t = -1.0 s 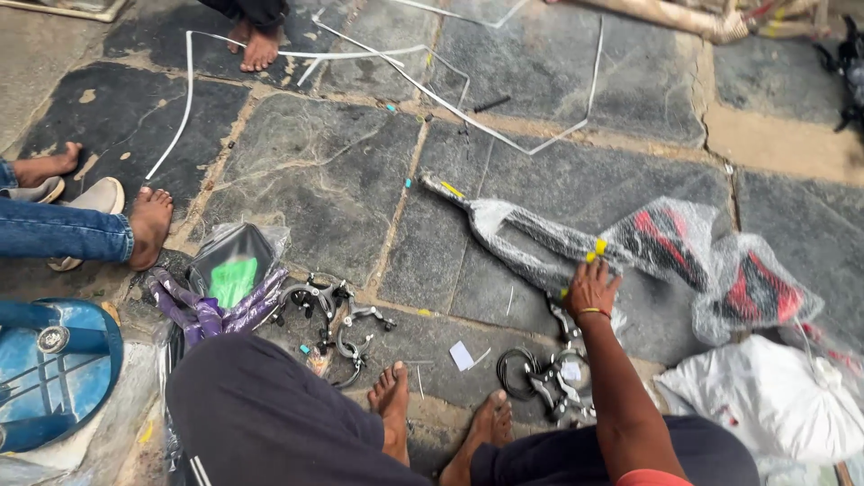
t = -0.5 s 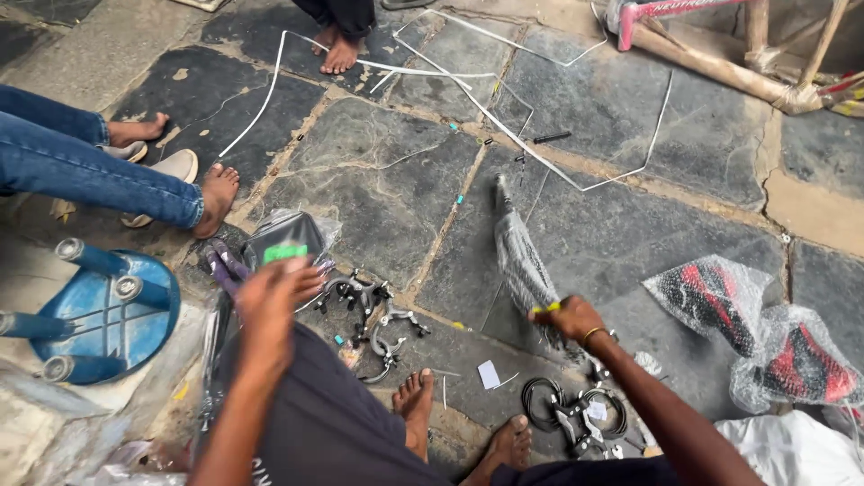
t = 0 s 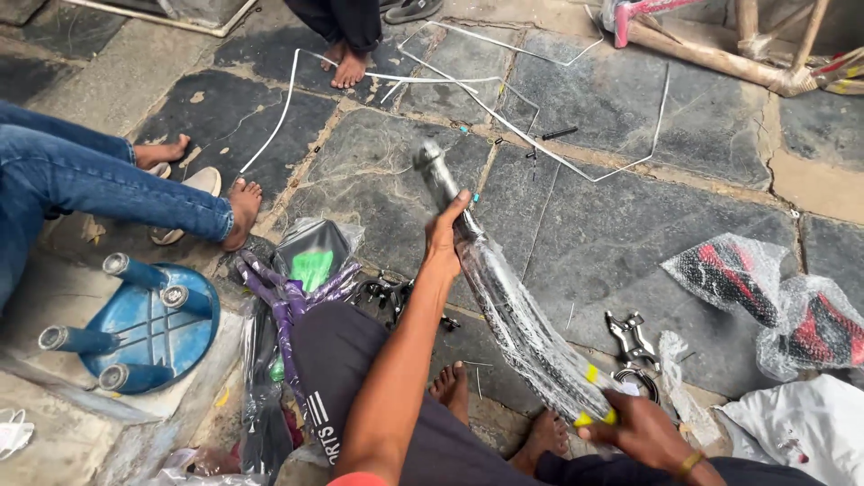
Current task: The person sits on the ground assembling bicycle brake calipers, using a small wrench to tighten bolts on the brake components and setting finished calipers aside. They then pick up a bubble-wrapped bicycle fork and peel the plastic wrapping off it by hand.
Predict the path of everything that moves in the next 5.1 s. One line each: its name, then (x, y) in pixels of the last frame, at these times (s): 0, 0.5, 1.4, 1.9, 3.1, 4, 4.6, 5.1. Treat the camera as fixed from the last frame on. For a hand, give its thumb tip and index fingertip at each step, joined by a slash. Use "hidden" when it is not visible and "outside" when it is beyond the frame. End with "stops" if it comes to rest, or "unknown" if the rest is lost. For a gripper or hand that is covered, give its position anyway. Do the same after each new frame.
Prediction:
bubble-wrapped bicycle fork: (502, 300) (518, 348) (513, 375) (557, 376) (614, 386) stops
clear plastic wrapping strip: hidden hidden hidden (492, 323) (498, 244) outside (526, 253) (507, 475)
left hand: (463, 199)/(465, 206) (526, 326)/(513, 298) (473, 332)/(485, 311) (468, 324)/(482, 334) (500, 289)/(509, 302) outside (499, 279)/(508, 289) outside
right hand: (575, 431)/(595, 408) (527, 359)/(524, 332) (513, 319)/(507, 316) (548, 346)/(537, 325) (573, 282)/(548, 260) (636, 432)/(613, 431) (606, 331)/(587, 280) (573, 443)/(537, 461)

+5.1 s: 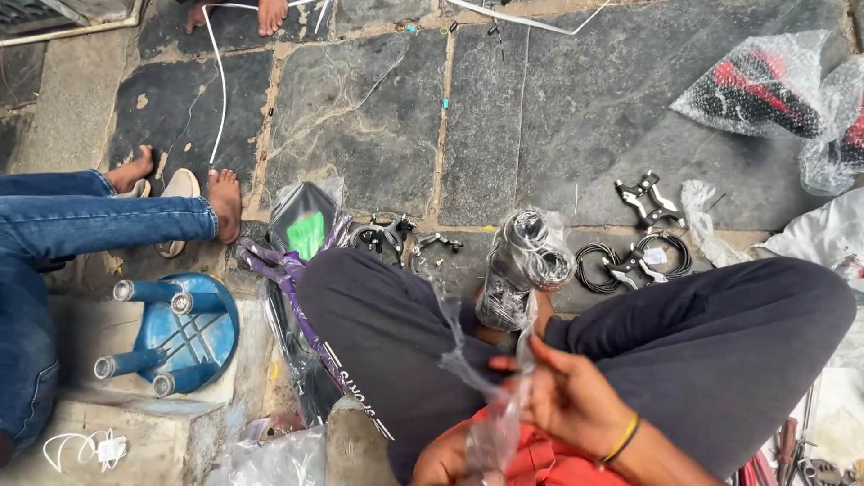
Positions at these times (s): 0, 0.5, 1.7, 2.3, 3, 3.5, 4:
clear plastic wrapping strip: (489, 392) (591, 363) (542, 373) (453, 162) (448, 295) (394, 188) (528, 372)
right hand: (541, 346)/(511, 372) (711, 128)/(677, 151) (633, 343)/(624, 338) (551, 116)/(552, 86) (663, 262)/(660, 255) (509, 113)/(502, 113) (584, 372)/(583, 355)

